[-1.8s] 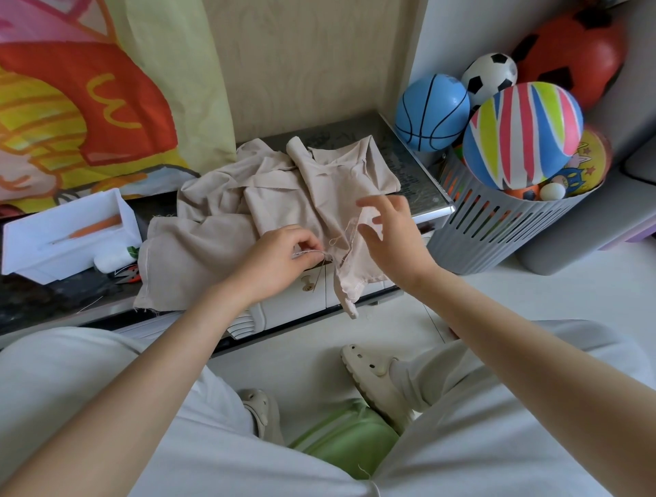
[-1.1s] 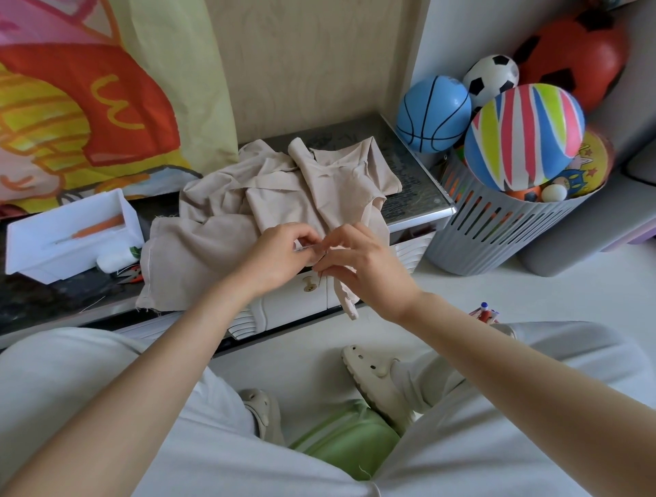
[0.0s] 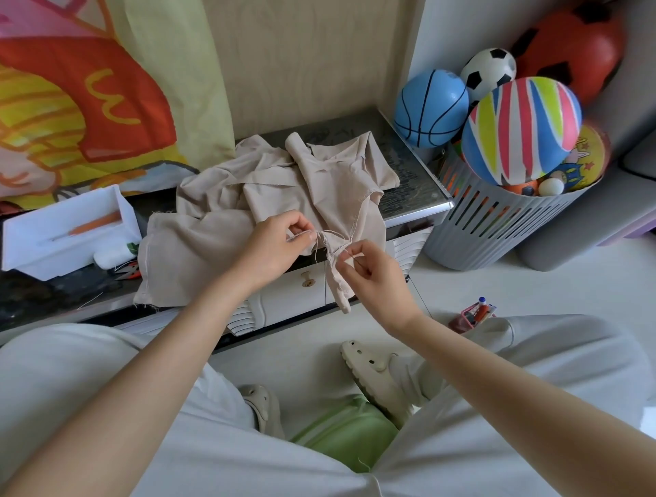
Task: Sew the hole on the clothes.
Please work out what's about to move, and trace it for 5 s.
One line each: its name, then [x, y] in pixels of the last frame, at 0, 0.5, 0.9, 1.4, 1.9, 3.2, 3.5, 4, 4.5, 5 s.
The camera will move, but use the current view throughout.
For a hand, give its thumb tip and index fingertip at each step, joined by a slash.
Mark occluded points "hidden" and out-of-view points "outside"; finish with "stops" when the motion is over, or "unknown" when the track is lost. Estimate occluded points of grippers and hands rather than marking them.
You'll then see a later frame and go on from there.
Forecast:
sewing needle with white thread: [346, 258] [322, 244] [332, 305] [328, 243] [324, 276] [335, 265] [325, 239] [324, 269] [330, 261] [344, 238]
left hand: [312, 230]/[315, 233] [314, 229]/[315, 232] [310, 229]/[312, 232] [316, 231]/[319, 235] [312, 226]/[313, 229] [315, 234]/[316, 238] [317, 234]/[318, 237] [315, 234]/[317, 237] [316, 236]/[318, 239] [319, 244]/[316, 245]
right hand: [341, 262]/[343, 263] [317, 248]/[318, 262] [324, 312]/[326, 320] [319, 240]/[320, 241] [316, 283]/[319, 293] [330, 265]/[335, 262] [318, 240]/[319, 255] [315, 275]/[321, 287] [325, 265]/[332, 261] [345, 239]/[338, 245]

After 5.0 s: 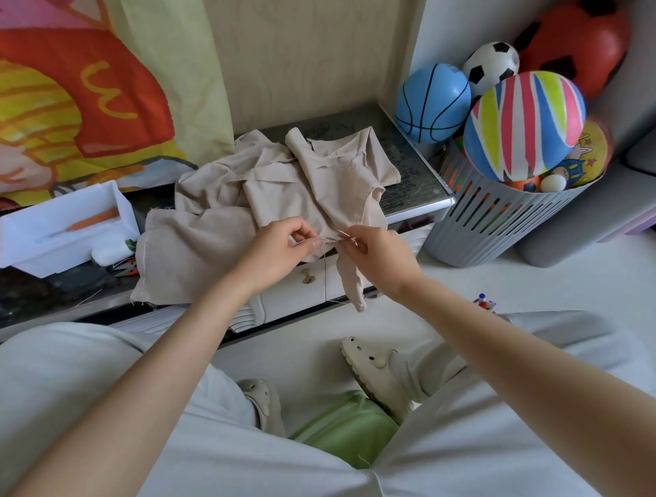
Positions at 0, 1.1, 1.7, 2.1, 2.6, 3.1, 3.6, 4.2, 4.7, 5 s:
beige garment: [281, 202] [281, 216] stops
sewing needle with white thread: [345, 235] [342, 272] [339, 274] [336, 270] [341, 266] [343, 267] [340, 264] [343, 259] [341, 250] [372, 231]
left hand: [320, 241]/[317, 242] [329, 264]/[328, 270] [328, 262]/[329, 266] [328, 262]/[330, 267] [341, 265]/[340, 262] [334, 259]/[340, 260] [331, 259]/[334, 260] [322, 254]/[326, 253] [336, 259]/[337, 258] [327, 261]/[329, 263]
right hand: [346, 236]/[340, 242] [359, 276]/[346, 282] [352, 279]/[338, 283] [350, 275]/[336, 278] [347, 268]/[335, 275] [350, 272]/[334, 272] [343, 268]/[334, 277] [358, 249]/[349, 248] [345, 241]/[345, 251] [397, 220]/[390, 227]

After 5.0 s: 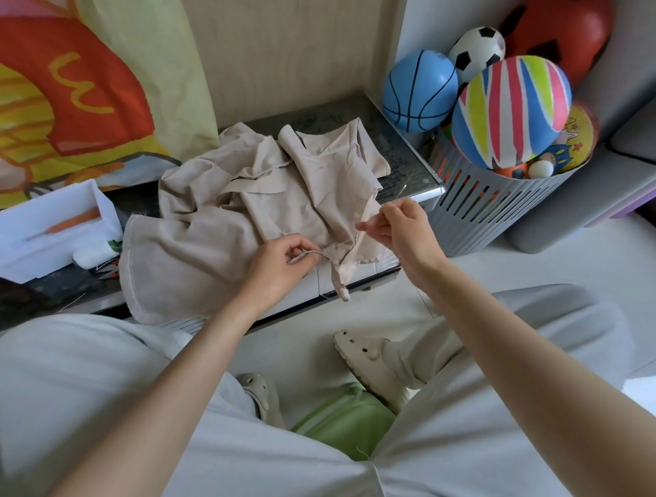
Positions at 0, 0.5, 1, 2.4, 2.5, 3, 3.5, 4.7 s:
beige garment: [266, 208] [268, 209] [270, 211] [265, 215] [265, 214] [260, 211] [253, 208] [255, 205]
sewing needle with white thread: [362, 222] [369, 251] [343, 250] [357, 230] [363, 224] [358, 236] [345, 241] [323, 238]
left hand: [318, 255]/[320, 256] [320, 255]/[322, 257] [328, 262]/[330, 265] [314, 267]/[315, 270] [314, 267]/[315, 268] [317, 256]/[316, 260] [310, 249]/[309, 253] [317, 235]/[318, 240]
right hand: [387, 210]/[380, 218] [373, 249]/[373, 260] [349, 245]/[343, 252] [356, 226]/[355, 233] [365, 220]/[361, 226] [362, 243]/[355, 233] [331, 241]/[334, 250] [324, 234]/[322, 244]

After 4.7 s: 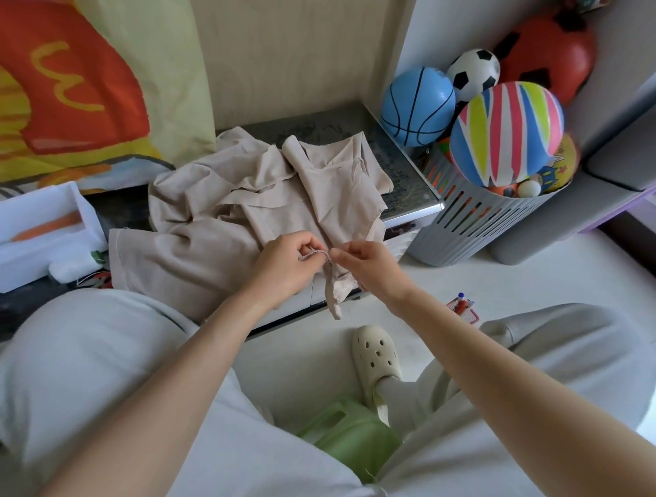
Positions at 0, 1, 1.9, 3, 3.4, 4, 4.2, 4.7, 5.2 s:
sewing needle with white thread: [331, 254] [334, 256] [349, 300] [343, 292] [340, 295] [337, 292] [335, 293] [336, 291] [333, 286]
left hand: [325, 252]/[328, 257] [317, 254]/[320, 258] [326, 301]/[327, 300] [326, 307]/[325, 295] [326, 302]/[325, 297] [326, 294]/[327, 294] [326, 293]/[326, 293] [326, 292]/[327, 290] [329, 293]/[330, 288]
right hand: [332, 250]/[329, 260] [327, 258]/[329, 258] [344, 301]/[346, 301] [360, 284]/[343, 292] [359, 291]/[337, 296] [358, 286]/[335, 293] [351, 285]/[334, 294] [346, 286]/[338, 290] [350, 277]/[335, 279]

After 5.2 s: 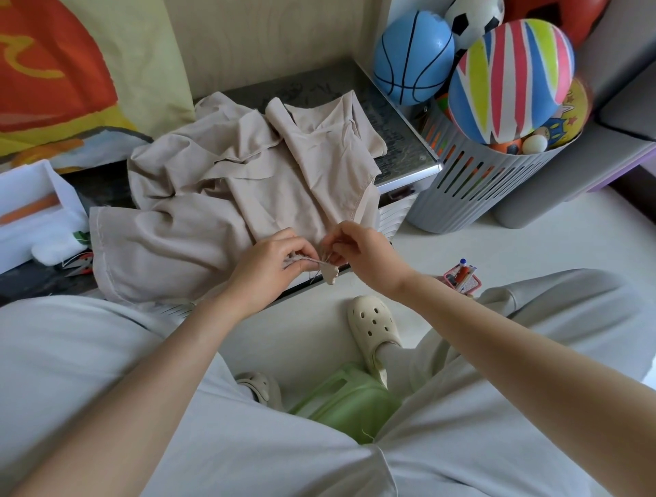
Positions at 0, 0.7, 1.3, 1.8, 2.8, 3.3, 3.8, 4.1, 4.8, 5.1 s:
sewing needle with white thread: [325, 256] [320, 255] [319, 263] [322, 264] [328, 267] [337, 297] [328, 257] [335, 292] [318, 267] [336, 290]
left hand: [321, 263]/[321, 259] [320, 263]/[317, 264] [317, 264]/[317, 263] [317, 265]/[315, 268] [306, 255]/[307, 259] [305, 252]/[305, 255] [305, 254]/[306, 257] [302, 251]/[304, 254] [306, 241]/[309, 244] [298, 241]/[301, 243]
right hand: [342, 246]/[327, 249] [322, 256]/[320, 250] [336, 270]/[322, 263] [308, 280]/[305, 280] [315, 274]/[317, 285] [331, 297]/[334, 295] [307, 257]/[312, 271] [328, 293]/[331, 301] [310, 265]/[315, 279] [328, 291]/[325, 294]

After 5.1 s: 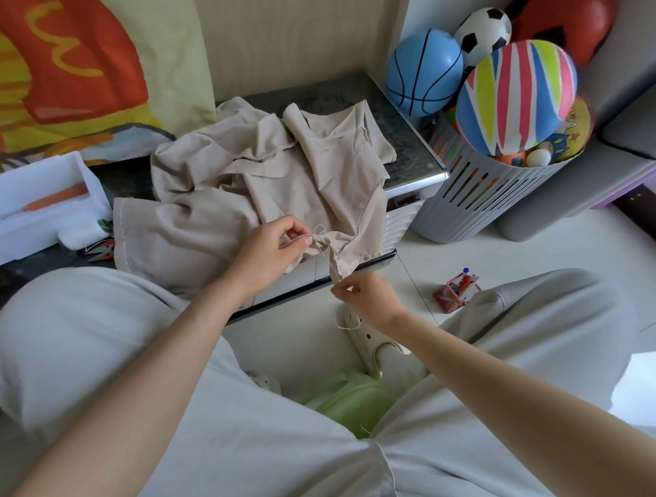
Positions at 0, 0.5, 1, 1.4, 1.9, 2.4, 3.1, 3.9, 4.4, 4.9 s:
sewing needle with white thread: [343, 287] [316, 244] [336, 294] [333, 272] [313, 243] [335, 245] [343, 244] [320, 249] [315, 246] [313, 244]
left hand: [309, 237]/[313, 238] [306, 240]/[309, 242] [300, 238]/[303, 240] [301, 234]/[304, 237] [302, 235]/[305, 238] [304, 236]/[307, 240] [315, 251]/[317, 252] [304, 237]/[307, 239] [303, 238]/[302, 237] [310, 238]/[305, 238]
right hand: [335, 288]/[332, 291] [307, 246]/[313, 259] [326, 296]/[326, 303] [332, 275]/[326, 275] [309, 245]/[316, 256] [327, 243]/[331, 237] [334, 242]/[334, 251] [332, 252]/[316, 259] [325, 249]/[311, 258] [322, 247]/[312, 254]

